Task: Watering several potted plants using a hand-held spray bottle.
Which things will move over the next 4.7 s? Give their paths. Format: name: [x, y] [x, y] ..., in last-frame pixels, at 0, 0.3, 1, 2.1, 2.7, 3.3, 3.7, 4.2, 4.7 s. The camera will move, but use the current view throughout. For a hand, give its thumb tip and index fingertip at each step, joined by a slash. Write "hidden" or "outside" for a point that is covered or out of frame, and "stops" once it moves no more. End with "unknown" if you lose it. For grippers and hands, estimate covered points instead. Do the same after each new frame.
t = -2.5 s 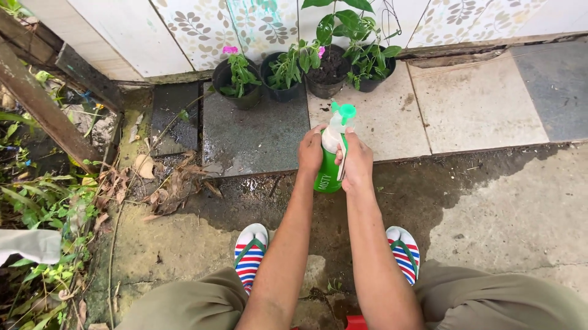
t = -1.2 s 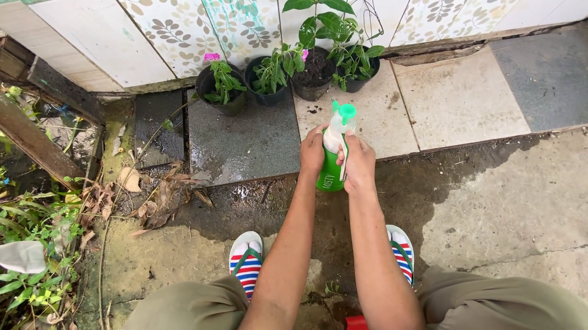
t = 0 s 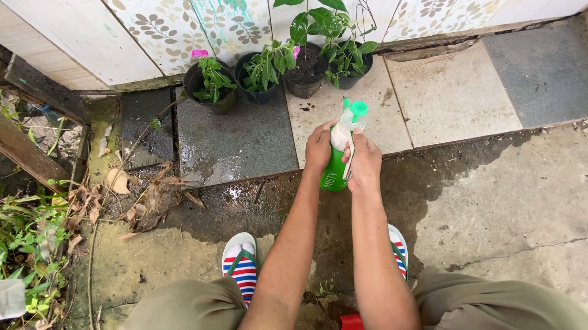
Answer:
green spray bottle: [338, 156] [332, 156] [298, 161] [264, 169] [279, 165] [305, 162] [320, 159] [334, 158] [338, 156]
left hand: [327, 129]/[337, 121] [321, 130]/[331, 121] [282, 136]/[292, 126] [245, 151]/[253, 139] [262, 146]/[270, 134] [291, 138]/[301, 128] [306, 137]/[314, 125] [322, 133]/[331, 123] [326, 132]/[336, 123]
right hand: [356, 127]/[347, 143] [349, 126]/[339, 143] [310, 132]/[302, 150] [263, 143]/[262, 159] [284, 140]/[280, 155] [315, 136]/[309, 153] [332, 133]/[324, 150] [350, 132]/[340, 148] [356, 130]/[346, 147]

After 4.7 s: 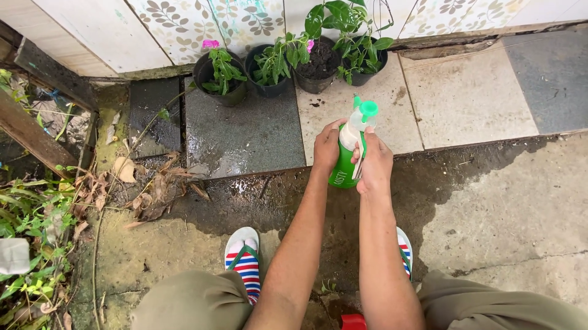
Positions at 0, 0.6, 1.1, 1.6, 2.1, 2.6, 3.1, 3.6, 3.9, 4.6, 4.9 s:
green spray bottle: [347, 154] [314, 156] [287, 161] [276, 165] [301, 162] [326, 159] [325, 158] [308, 159] [304, 159] [293, 162] [304, 159]
left hand: [336, 129]/[346, 120] [297, 134]/[310, 125] [267, 139]/[279, 129] [256, 145]/[267, 134] [284, 141]/[295, 132] [311, 138]/[321, 129] [309, 138]/[320, 129] [290, 139]/[301, 128] [283, 139]/[295, 129] [271, 142]/[282, 131] [284, 139]/[295, 129]
right hand: [368, 128]/[356, 145] [333, 131]/[323, 146] [298, 133]/[291, 150] [286, 136]/[279, 155] [315, 133]/[308, 152] [344, 133]/[335, 149] [343, 130]/[335, 148] [323, 132]/[317, 146] [321, 131]/[313, 147] [308, 137]/[302, 153] [319, 134]/[311, 150]

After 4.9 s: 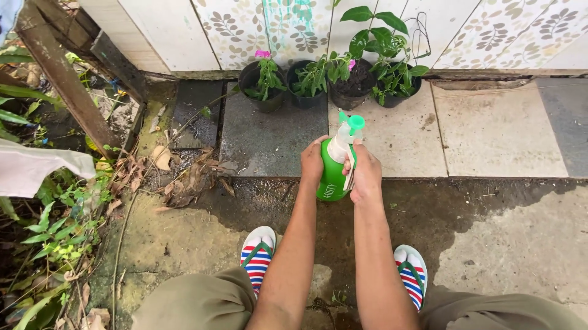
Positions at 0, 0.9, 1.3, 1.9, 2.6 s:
green spray bottle: [335, 165] [358, 164] [369, 166] [372, 165] [342, 161]
left hand: [318, 145]/[329, 137] [342, 142]/[354, 135] [353, 142]/[364, 136] [356, 139]/[368, 134] [324, 141]/[334, 133]
right hand: [355, 142]/[345, 157] [383, 141]/[371, 156] [400, 143]/[384, 157] [405, 139]/[387, 154] [366, 136]/[355, 152]

